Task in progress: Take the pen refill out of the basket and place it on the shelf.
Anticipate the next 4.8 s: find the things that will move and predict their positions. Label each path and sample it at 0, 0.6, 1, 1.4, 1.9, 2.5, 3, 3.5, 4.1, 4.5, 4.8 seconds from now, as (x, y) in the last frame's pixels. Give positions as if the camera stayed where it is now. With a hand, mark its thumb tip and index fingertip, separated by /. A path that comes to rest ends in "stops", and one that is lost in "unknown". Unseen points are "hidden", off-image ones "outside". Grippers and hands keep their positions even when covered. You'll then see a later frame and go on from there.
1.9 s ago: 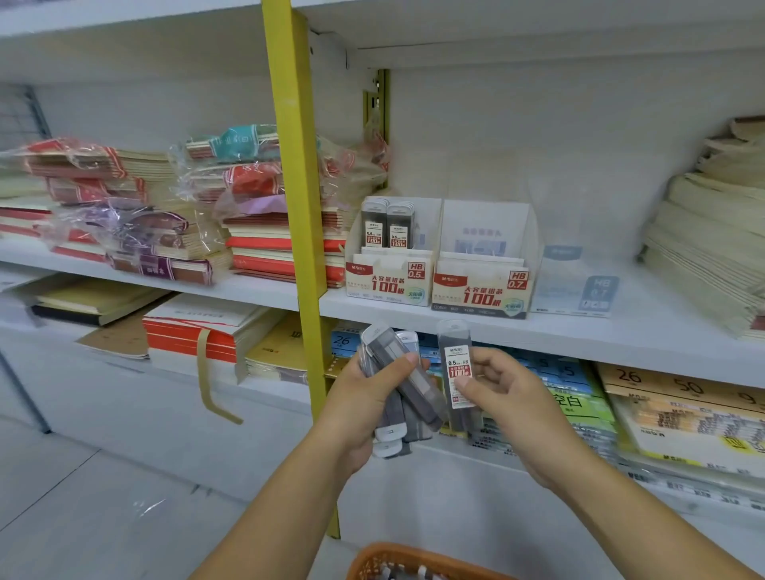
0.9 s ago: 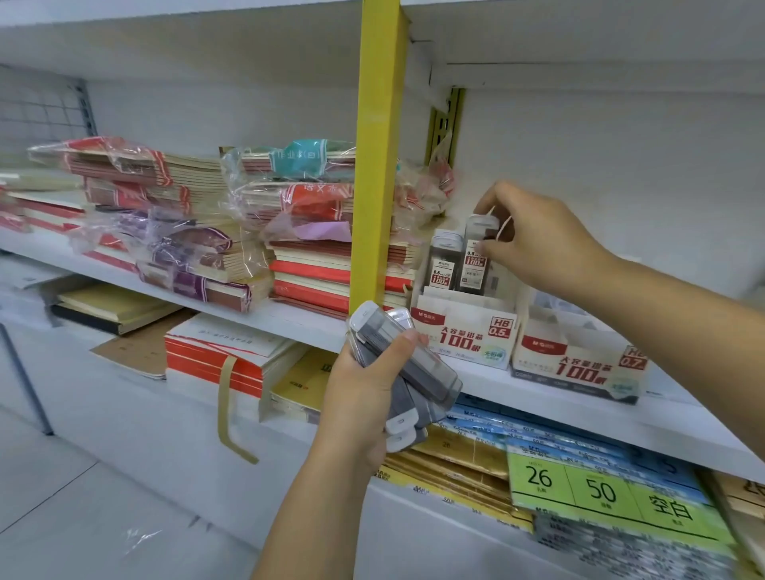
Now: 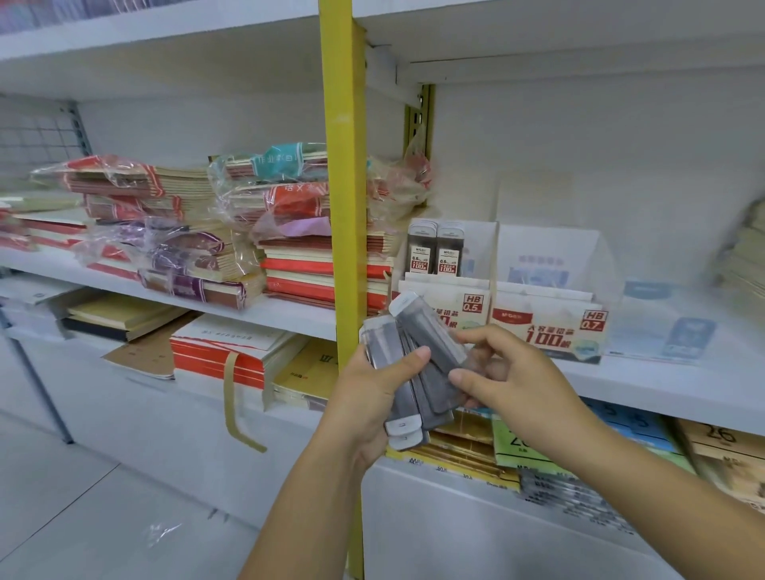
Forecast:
bunch of grey refill cases: (400, 383) (406, 384) (406, 372) (390, 357) (398, 341) (414, 341) (430, 356) (411, 352) (395, 355) stops
grey refill case with 0.5 label: (430, 338) (438, 339) (449, 337) (475, 319) (481, 232) (481, 238) (481, 244) (481, 244) hidden hidden hidden
grey refill case with 0.5 label: hidden hidden hidden hidden hidden hidden (475, 332) (485, 290) (479, 227) (474, 256) (472, 249)
left hand: (432, 353)/(410, 333) (437, 358)/(417, 335) (432, 351)/(410, 328) (410, 339)/(392, 318) (414, 320)/(391, 302) (433, 324)/(412, 306) (467, 340)/(441, 312) (434, 329)/(413, 303) (421, 329)/(400, 303) (413, 323)/(396, 305) (420, 326)/(401, 306)
right hand: (446, 372)/(445, 334) (439, 361)/(438, 299) (454, 350)/(429, 317) (468, 317)/(468, 285) (481, 211)/(470, 190) (464, 245)/(452, 230) (466, 300)/(468, 267) (488, 257)/(478, 231) (490, 201)/(481, 187) (482, 218)/(475, 220) (479, 232)/(463, 217)

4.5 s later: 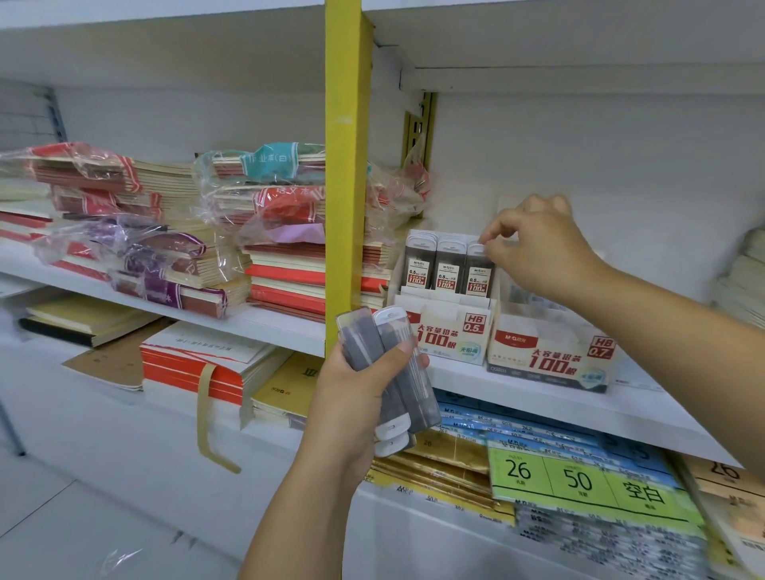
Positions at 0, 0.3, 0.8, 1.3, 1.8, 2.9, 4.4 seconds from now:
bunch of grey refill cases: (390, 378) (394, 379) (405, 394) (394, 397) (390, 388) (406, 426) (375, 400)
grey refill case with 0.5 label: hidden hidden (446, 376) (461, 364) (490, 231) (481, 282) (481, 282)
grey refill case with 0.5 label: hidden hidden hidden hidden hidden (419, 390) (497, 228)
left hand: (413, 344)/(393, 322) (420, 347)/(399, 324) (447, 370)/(441, 349) (444, 380)/(422, 347) (426, 351)/(414, 351) (465, 396)/(449, 380) (384, 351)/(393, 359)
right hand: (486, 234)/(478, 235) (487, 249)/(469, 231) (455, 331)/(442, 310) (467, 314)/(456, 292) (502, 196)/(499, 179) (433, 348)/(420, 328) (505, 217)/(525, 179)

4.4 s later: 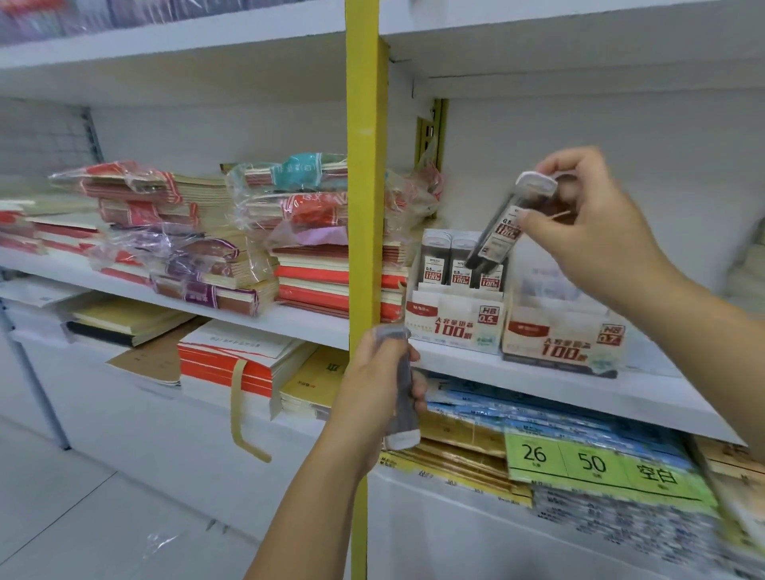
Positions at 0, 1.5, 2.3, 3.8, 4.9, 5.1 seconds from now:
grey refill case with 0.7 label: hidden (385, 427) (386, 425) (434, 398) (551, 208) (540, 233)
left hand: (405, 341)/(413, 349) (433, 387)/(425, 372) (425, 384)/(417, 367) (441, 386)/(430, 352) (477, 350)/(464, 298) (491, 351)/(478, 297)
right hand: (514, 215)/(531, 180) (502, 380)/(485, 370) (495, 357)/(486, 330) (454, 441)/(429, 407) (557, 201)/(586, 147) (542, 224)/(547, 189)

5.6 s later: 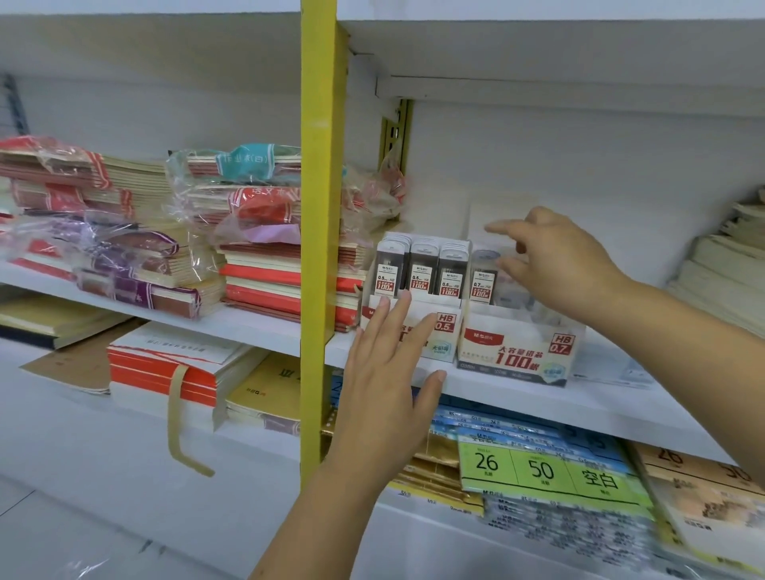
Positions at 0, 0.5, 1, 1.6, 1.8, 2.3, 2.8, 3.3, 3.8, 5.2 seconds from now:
bunch of grey refill cases: hidden hidden outside outside outside outside (469, 531) (375, 472) (373, 457) (322, 346)
left hand: (441, 366)/(435, 309) outside outside outside outside outside (483, 568)/(480, 533) (406, 478)/(393, 447) (403, 458)/(385, 427) (364, 338)/(376, 331)
right hand: (495, 253)/(484, 221) outside outside outside outside outside/(481, 567) (467, 497)/(490, 429) (495, 434)/(494, 426) (487, 424)/(490, 405) (372, 298)/(368, 283)

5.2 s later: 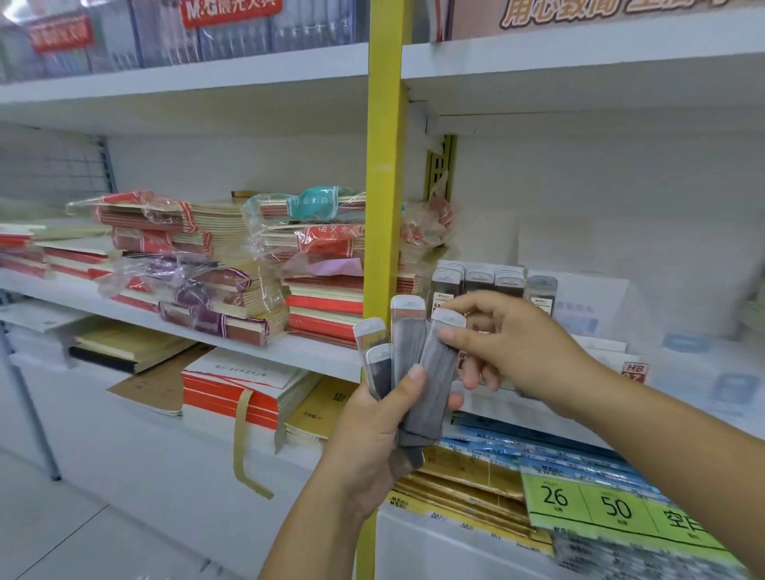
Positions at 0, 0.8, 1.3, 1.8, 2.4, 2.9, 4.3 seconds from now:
bunch of grey refill cases: (394, 377) (381, 365) (376, 361) (381, 371) (387, 375) (372, 372) (370, 369)
grey refill case with 0.5 label: (434, 373) (464, 336) (442, 295) hidden hidden hidden hidden
grey refill case with 0.5 label: hidden hidden hidden (418, 353) (449, 354) (447, 287) (439, 303)
left hand: (433, 368)/(442, 361) (416, 369)/(407, 357) (413, 365)/(408, 353) (437, 368)/(436, 365) (435, 385)/(424, 372) (399, 364)/(416, 374) (413, 365)/(409, 362)
right hand: (437, 328)/(432, 314) (490, 298)/(483, 277) (445, 271)/(438, 260) (428, 316)/(417, 301) (469, 321)/(462, 297) (452, 270)/(445, 246) (469, 302)/(468, 292)

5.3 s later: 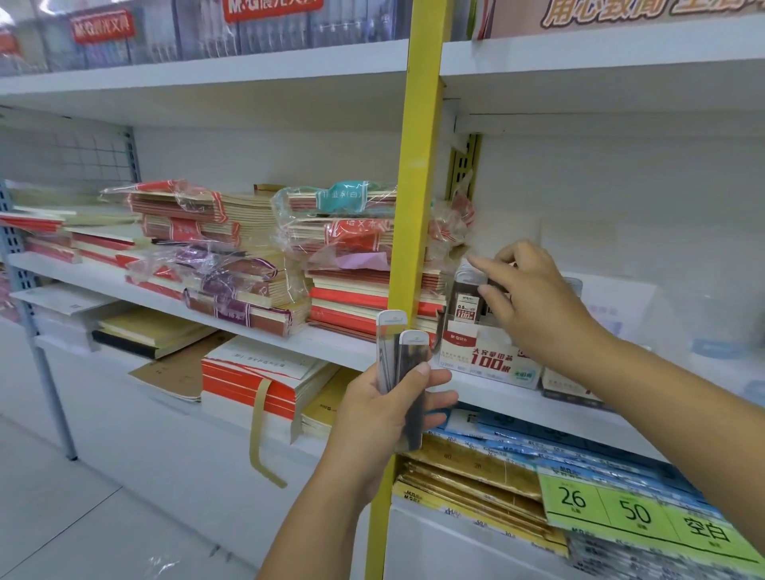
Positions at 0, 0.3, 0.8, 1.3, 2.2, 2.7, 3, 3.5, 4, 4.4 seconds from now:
bunch of grey refill cases: (402, 373) (430, 374) hidden hidden hidden hidden hidden hidden hidden hidden
grey refill case with 0.5 label: hidden (450, 399) (494, 358) (519, 275) (505, 294) hidden hidden hidden hidden hidden
grey refill case with 0.5 label: hidden hidden (425, 365) (433, 365) (473, 365) (527, 285) (506, 299) (503, 306) hidden hidden
left hand: (426, 360)/(426, 351) (466, 382)/(468, 371) (462, 387)/(468, 365) (446, 369)/(454, 362) (480, 372)/(483, 334) (486, 375)/(457, 320) (483, 378)/(452, 320) (476, 413)/(464, 360) outside outside
right hand: (480, 281)/(467, 255) (463, 342)/(451, 343) (513, 322)/(505, 299) (524, 248)/(529, 233) (491, 321)/(474, 317) (553, 254)/(557, 237) (512, 272)/(507, 252) (539, 283)/(520, 258) outside outside

